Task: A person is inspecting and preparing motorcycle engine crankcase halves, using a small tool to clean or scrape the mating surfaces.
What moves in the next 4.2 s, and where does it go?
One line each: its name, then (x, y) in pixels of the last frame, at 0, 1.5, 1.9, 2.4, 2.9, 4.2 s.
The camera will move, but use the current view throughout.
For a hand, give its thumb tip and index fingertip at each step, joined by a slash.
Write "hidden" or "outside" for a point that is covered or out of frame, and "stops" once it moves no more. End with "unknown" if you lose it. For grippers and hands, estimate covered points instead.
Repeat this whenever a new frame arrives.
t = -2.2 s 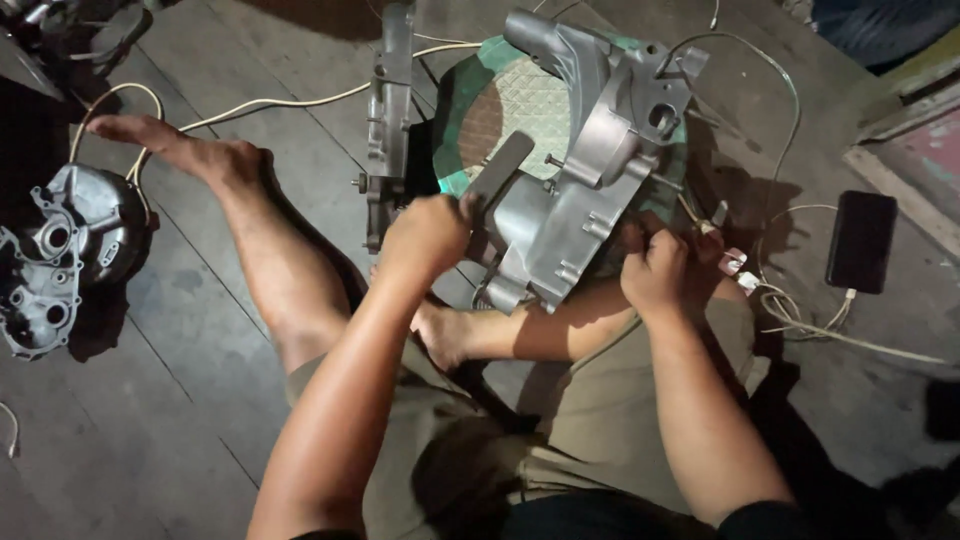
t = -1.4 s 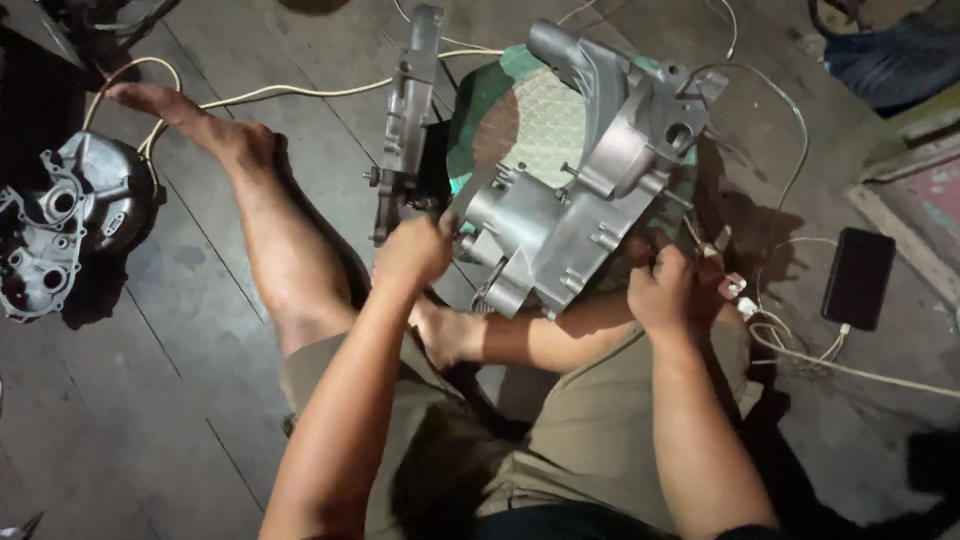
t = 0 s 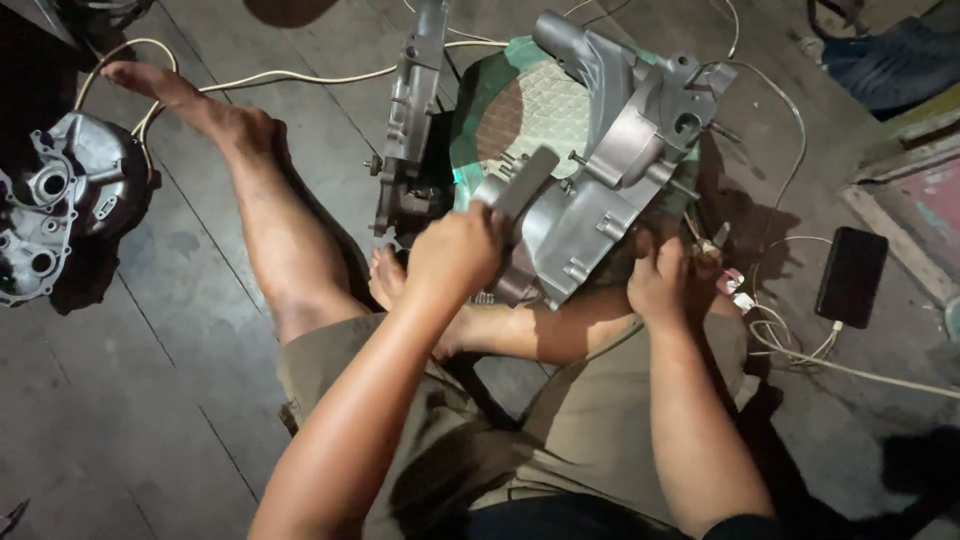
flat gray metal file: (518, 192) (520, 198) (508, 219) (512, 233) (505, 216) (482, 270)
left hand: (496, 224)/(478, 233) (485, 234)/(480, 236) (481, 251)/(467, 255) (485, 274)/(468, 279) (482, 249)/(469, 255) (465, 311)/(454, 312)
right hand: (648, 234)/(651, 245) (645, 245)/(653, 242) (642, 242)/(654, 220) (643, 270)/(649, 266) (636, 256)/(646, 255) (640, 252)/(644, 253)

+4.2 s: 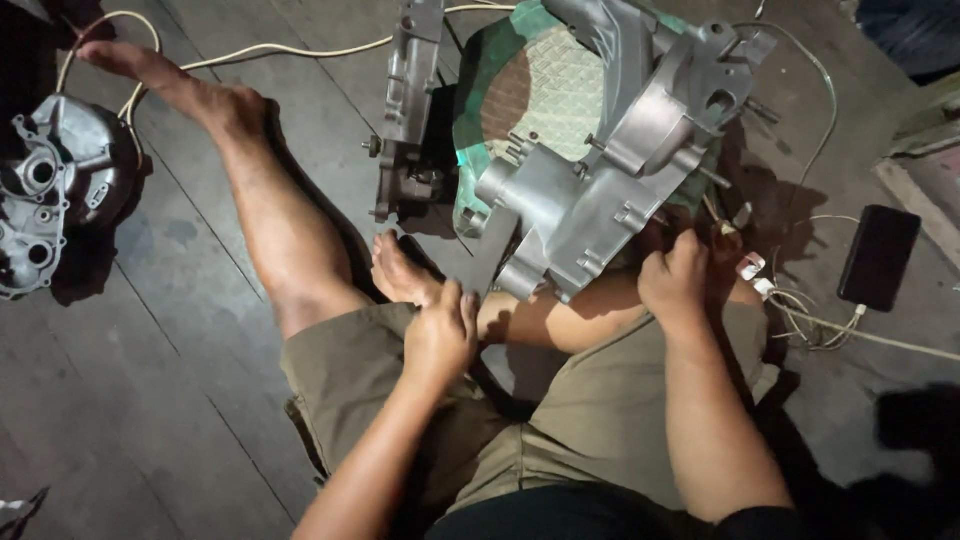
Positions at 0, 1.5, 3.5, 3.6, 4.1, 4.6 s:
flat gray metal file: (487, 258) (511, 208) hidden (526, 176) (513, 199) (516, 208)
left hand: (471, 301)/(460, 301) (482, 247)/(470, 257) unknown
right hand: (656, 238)/(660, 238) (666, 250)/(670, 223) (649, 235)/(669, 219) (647, 236)/(667, 221) (648, 233)/(668, 233) (667, 235)/(676, 243)

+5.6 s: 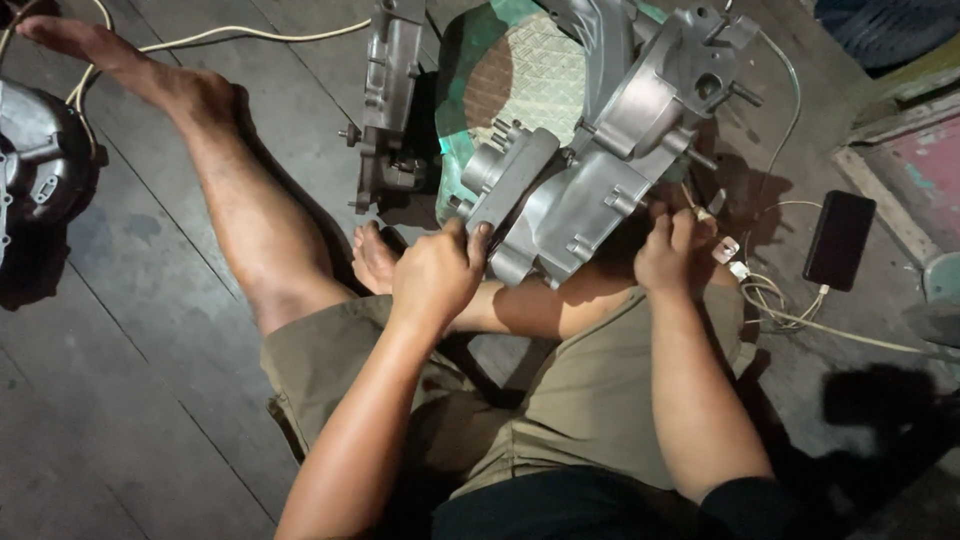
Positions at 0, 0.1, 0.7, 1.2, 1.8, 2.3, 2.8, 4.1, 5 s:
right hand: (663, 223)/(670, 211) (649, 213)/(660, 213) (666, 223)/(663, 218) (643, 219)/(654, 227) (655, 206)/(655, 213) (663, 215)/(663, 199) (650, 207)/(655, 203) (653, 196)/(655, 190) (658, 202)/(660, 195)

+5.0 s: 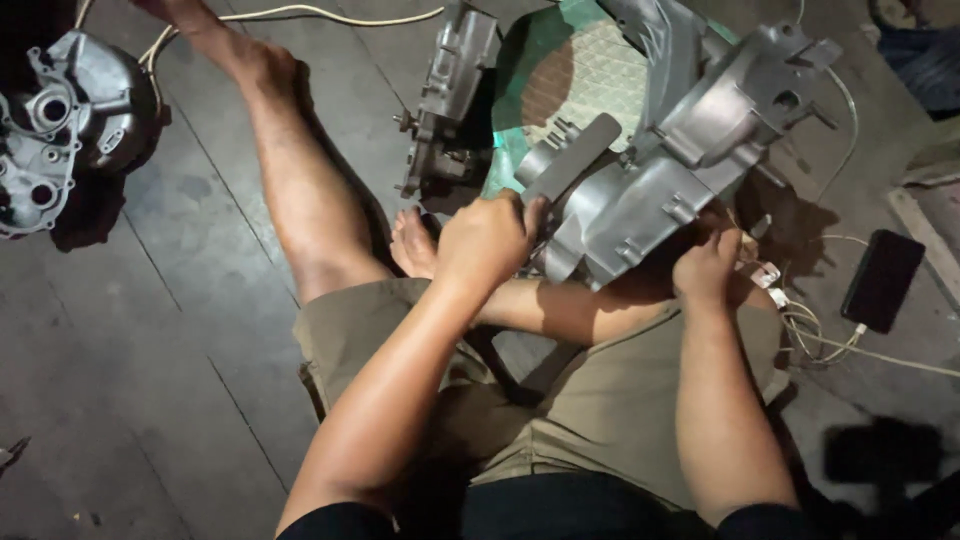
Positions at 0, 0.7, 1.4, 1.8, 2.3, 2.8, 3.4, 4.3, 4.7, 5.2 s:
flat gray metal file: (569, 162) (548, 199) (543, 207) (547, 207) (542, 205) (539, 206) (550, 199) (571, 193) (572, 166) (526, 217)
left hand: (536, 211)/(507, 225) (514, 240)/(489, 259) (511, 250)/(487, 263) (511, 251)/(487, 264) (507, 249)/(486, 265) (506, 250)/(484, 268) (515, 244)/(490, 262) (535, 239)/(505, 252) (538, 214)/(504, 227) (495, 253)/(463, 268)
right hand: (707, 222)/(708, 216) (714, 232)/(716, 214) (714, 225)/(721, 203) (712, 235)/(726, 206) (707, 234)/(725, 200) (712, 209)/(720, 194) (705, 232)/(707, 209) (710, 225)/(712, 233) (708, 247)/(719, 230) (695, 242)/(707, 241)

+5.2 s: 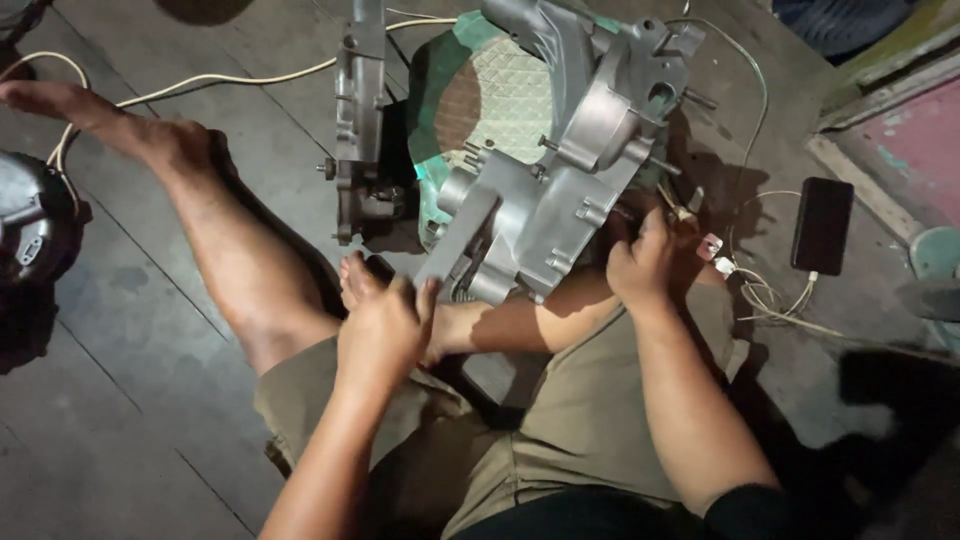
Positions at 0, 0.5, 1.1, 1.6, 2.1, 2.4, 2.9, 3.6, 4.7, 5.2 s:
flat gray metal file: (454, 240) (465, 218) (483, 195) (481, 209) (479, 226) (484, 203) (476, 227) (483, 212) (468, 265) (477, 203)
left hand: (431, 282)/(408, 302) (442, 267)/(414, 280) (461, 243)/(432, 263) (458, 252)/(433, 276) (460, 264)/(435, 287) (459, 249)/(436, 270) (457, 269)/(434, 293) (460, 261)/(441, 282) (447, 310)/(430, 328) (463, 248)/(435, 272)
right hand: (622, 227)/(633, 223) (621, 250)/(631, 246) (595, 228)/(612, 217) (599, 227)/(624, 229) (615, 237)/(627, 237) (606, 226)/(620, 240) (617, 226)/(621, 234) (634, 238)/(637, 236) (625, 226)/(633, 247) (617, 247)/(637, 235)

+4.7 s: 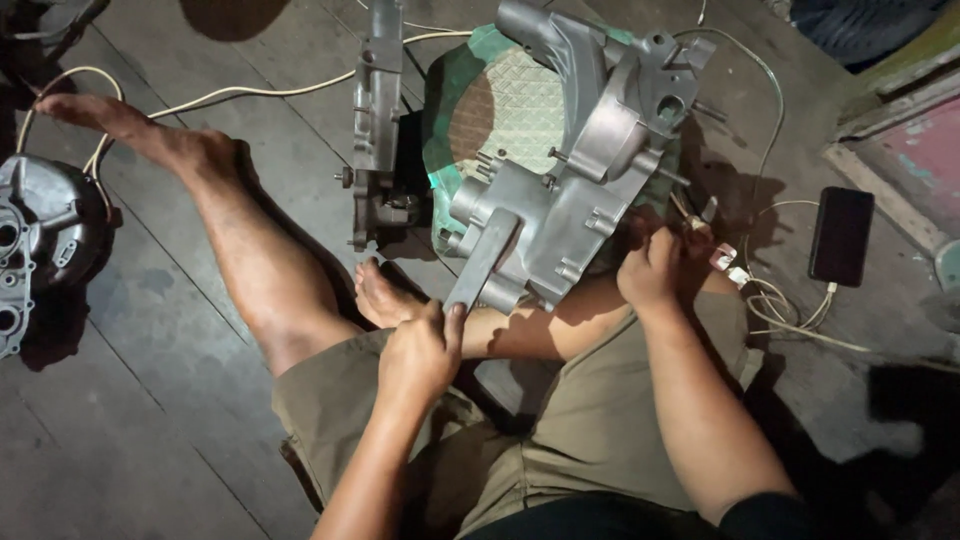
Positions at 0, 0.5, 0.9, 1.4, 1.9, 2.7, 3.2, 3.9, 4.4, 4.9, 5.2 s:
flat gray metal file: (482, 262) (490, 201) (485, 203) (457, 244) (456, 239) (449, 246) (443, 243) (442, 249) (445, 243) (451, 247) (483, 185)
black smartphone: (842, 235) (842, 235) (842, 235) (813, 234) (813, 234) (822, 207) (824, 198) stops
left hand: (461, 307)/(445, 325) (476, 246)/(449, 269) (458, 252)/(433, 260) (437, 292)/(422, 292) (436, 285)/(421, 285) (430, 289)/(420, 298) (426, 286)/(419, 297) (426, 290)/(421, 299) (425, 285)/(420, 294) (435, 286)/(423, 299) (458, 242)/(433, 256)
right hand: (639, 222)/(647, 244) (631, 243)/(651, 231) unknown

